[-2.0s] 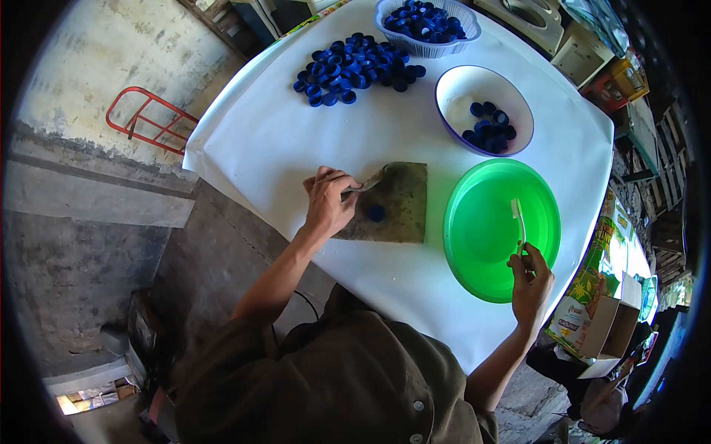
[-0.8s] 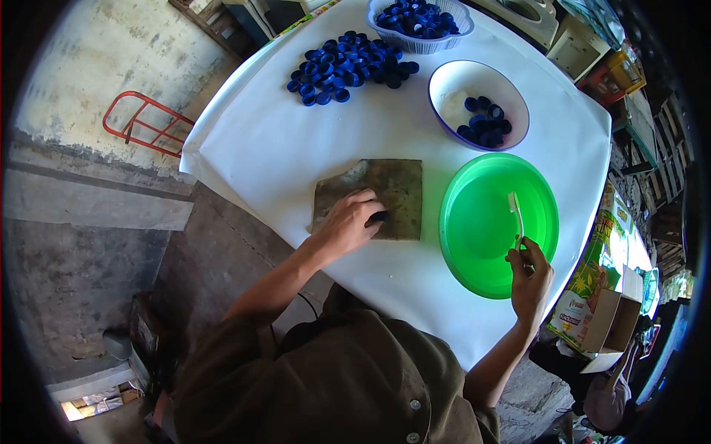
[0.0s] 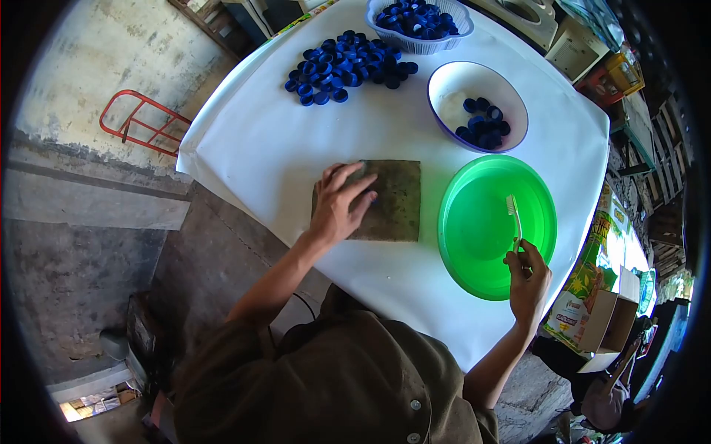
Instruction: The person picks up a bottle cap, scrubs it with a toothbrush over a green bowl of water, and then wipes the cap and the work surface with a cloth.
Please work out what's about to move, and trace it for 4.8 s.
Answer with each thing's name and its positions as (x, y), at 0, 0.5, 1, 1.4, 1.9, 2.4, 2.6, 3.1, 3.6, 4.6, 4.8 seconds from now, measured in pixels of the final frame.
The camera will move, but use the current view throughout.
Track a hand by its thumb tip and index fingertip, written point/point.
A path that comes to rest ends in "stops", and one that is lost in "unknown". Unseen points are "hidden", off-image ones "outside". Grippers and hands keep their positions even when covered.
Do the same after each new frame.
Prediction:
white and green toothbrush: (518, 228) (517, 227) (519, 227) (518, 227) (518, 227) (516, 228) (516, 226) (519, 227) (514, 225) (493, 232) (496, 227)
blue bottle cap: (370, 210) (366, 205) (374, 216) (491, 121) hidden hidden hidden hidden hidden hidden hidden
blue bottle cap: hidden hidden hidden hidden hidden hidden hidden (336, 84) (391, 119) (494, 208) (480, 218)
left hand: (368, 195)/(372, 180) (361, 216)/(363, 207) (379, 223)/(375, 205) (495, 135)/(496, 110) (361, 165)/(350, 151) (340, 174)/(332, 153) (312, 103)/(294, 94) (345, 90)/(336, 74) (478, 221)/(487, 214) (489, 217)/(502, 201) (471, 219)/(486, 207)
right hand: (511, 253)/(519, 241) (511, 253)/(518, 242) (510, 252)/(519, 241) (509, 254)/(518, 242) (510, 254)/(518, 242) (510, 253)/(516, 240) (508, 253)/(515, 240) (510, 253)/(518, 242) (507, 241)/(511, 238) (485, 238)/(495, 248) (485, 238)/(495, 246)

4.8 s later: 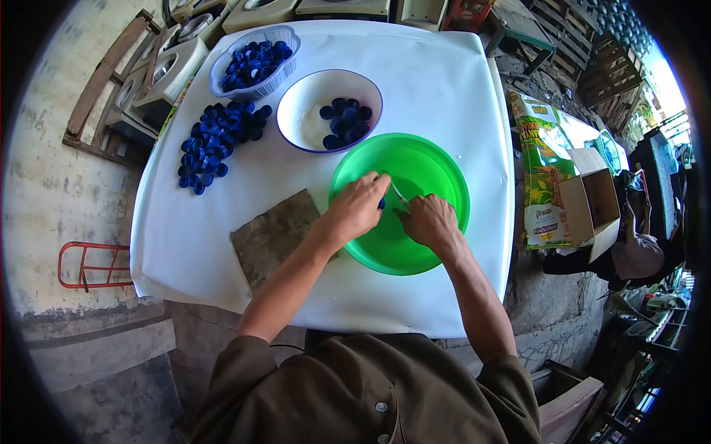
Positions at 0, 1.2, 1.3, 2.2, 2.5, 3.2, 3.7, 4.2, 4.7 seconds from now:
white and green toothbrush: (404, 201) (427, 183) (427, 185) (422, 196) (424, 194) (420, 197) (422, 197) (420, 200) (426, 197)
blue bottle cap: (381, 204) (383, 169) (382, 167) (387, 170) stops
left hand: (374, 209)/(380, 191) (388, 177)/(389, 164) (379, 162)/(389, 156) (379, 163)/(392, 157) (381, 163)/(394, 160) (375, 162)/(389, 152) (375, 164)/(389, 157) (381, 175)/(390, 153) (378, 174)/(388, 155)
right hand: (399, 216)/(414, 217) (426, 204)/(434, 202) (428, 207)/(434, 201) (422, 211)/(425, 203) (425, 209)/(428, 202) (419, 213)/(423, 208) stops

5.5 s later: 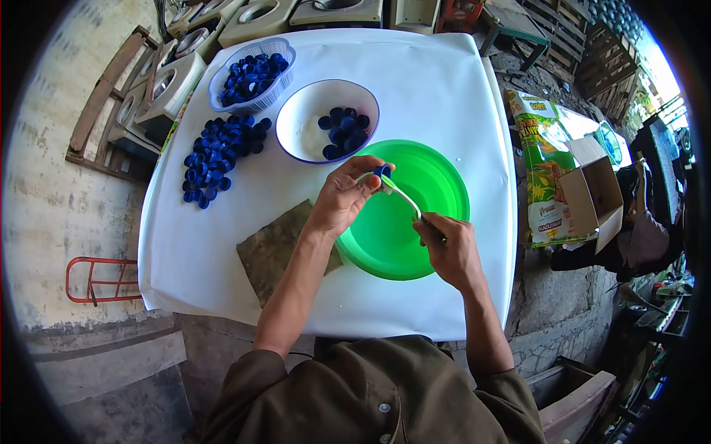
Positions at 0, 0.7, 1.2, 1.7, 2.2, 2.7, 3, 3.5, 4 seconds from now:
white and green toothbrush: (414, 206) (412, 205) (407, 207) (433, 198) (416, 210) (423, 196) (422, 198) (422, 192) (414, 187)
blue bottle cap: (382, 173) (380, 174) (379, 173) (383, 190) (384, 199) (386, 176) stops
left hand: (374, 182)/(380, 157) (371, 182)/(373, 155) (377, 185)/(378, 159) (387, 200)/(390, 175) (385, 207)/(387, 190) (380, 182)/(390, 163) (377, 183)/(388, 166) (379, 183)/(389, 166) (375, 173)/(387, 165)
right hand: (418, 223)/(421, 217) (416, 221)/(415, 224) (409, 224)/(405, 233) (434, 214)/(433, 220) (418, 226)/(425, 222) (427, 219)/(430, 206) (426, 224)/(428, 209) (418, 220)/(422, 207) (403, 209)/(410, 202)

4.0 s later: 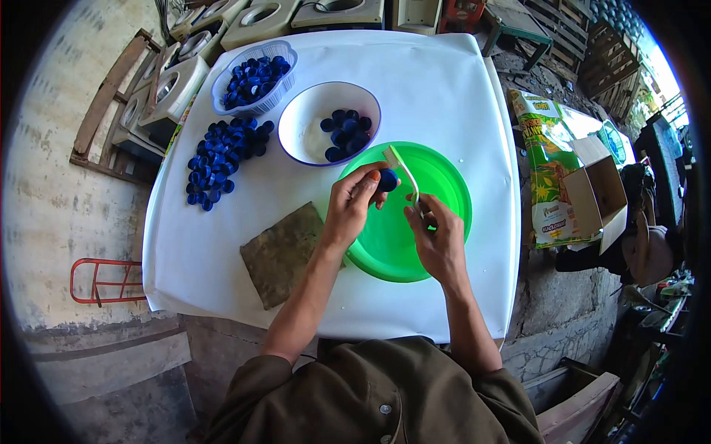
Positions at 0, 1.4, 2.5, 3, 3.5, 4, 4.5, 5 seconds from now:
white and green toothbrush: (416, 189) (412, 205) (409, 200) (412, 206) (409, 207) (402, 208) (409, 205) (406, 211)
blue bottle cap: (387, 180) (371, 176) (374, 178) (374, 179) (366, 175) (369, 181) stops
left hand: (376, 175)/(388, 167) (370, 175)/(365, 161) (370, 181)/(368, 161) (367, 180)/(366, 164) (365, 177)/(358, 161) (370, 179)/(367, 166) (370, 181)/(370, 168) (366, 177)/(364, 165)
right hand: (404, 211)/(412, 204) (407, 231)/(411, 216) (402, 228)/(409, 210) (405, 231)/(412, 214) (404, 233)/(410, 215) (398, 233)/(404, 216) (402, 233)/(408, 217) (403, 237)/(409, 218)

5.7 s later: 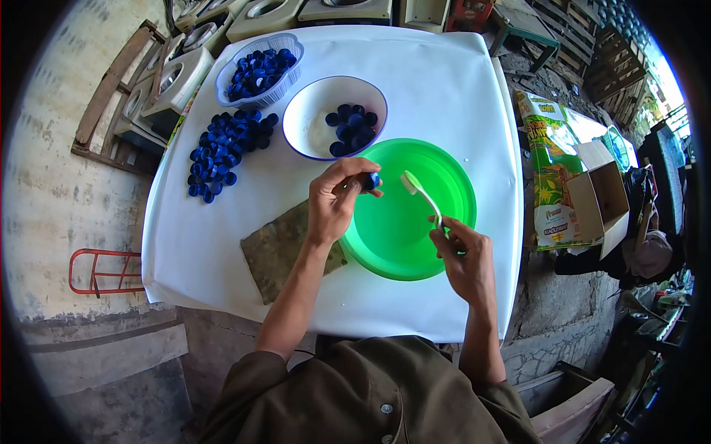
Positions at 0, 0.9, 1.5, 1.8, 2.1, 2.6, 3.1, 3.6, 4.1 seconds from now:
white and green toothbrush: (435, 210) (416, 224) (415, 207) (415, 205) (419, 206) (417, 201) (433, 205) (445, 195) (446, 192)
blue bottle cap: (371, 181) (378, 177) (375, 168) (384, 171) (381, 171) (389, 176) (382, 176) (401, 204) (401, 206)
left hand: (369, 178)/(369, 156) (359, 166)/(381, 162) (359, 171)/(369, 154) (368, 177)/(375, 157) (366, 175)/(372, 154) (370, 177)/(379, 160) (374, 178)/(375, 163) (405, 212)/(405, 193) (410, 214)/(403, 195)
right hand: (433, 236)/(437, 224) (425, 238)/(422, 227) (419, 232)/(421, 210) (421, 233)/(423, 211) (423, 232)/(425, 211) (420, 229)/(423, 209) (437, 229)/(440, 212) (447, 226)/(453, 211) (446, 222)/(454, 209)

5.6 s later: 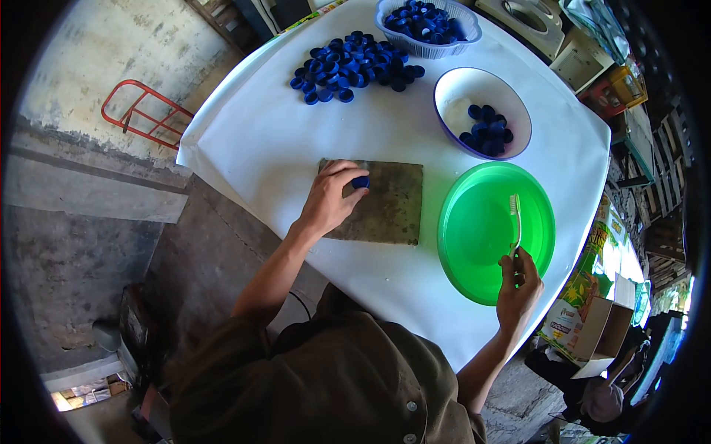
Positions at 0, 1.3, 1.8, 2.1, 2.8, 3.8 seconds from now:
blue bottle cap: (360, 182) (365, 180) (374, 192) (380, 221) (362, 219) (344, 176)
left hand: (363, 191)/(365, 173) (367, 188)/(365, 162) (374, 200)/(374, 180) (384, 251)/(391, 237) (369, 224)/(367, 217) (351, 181)/(343, 168)

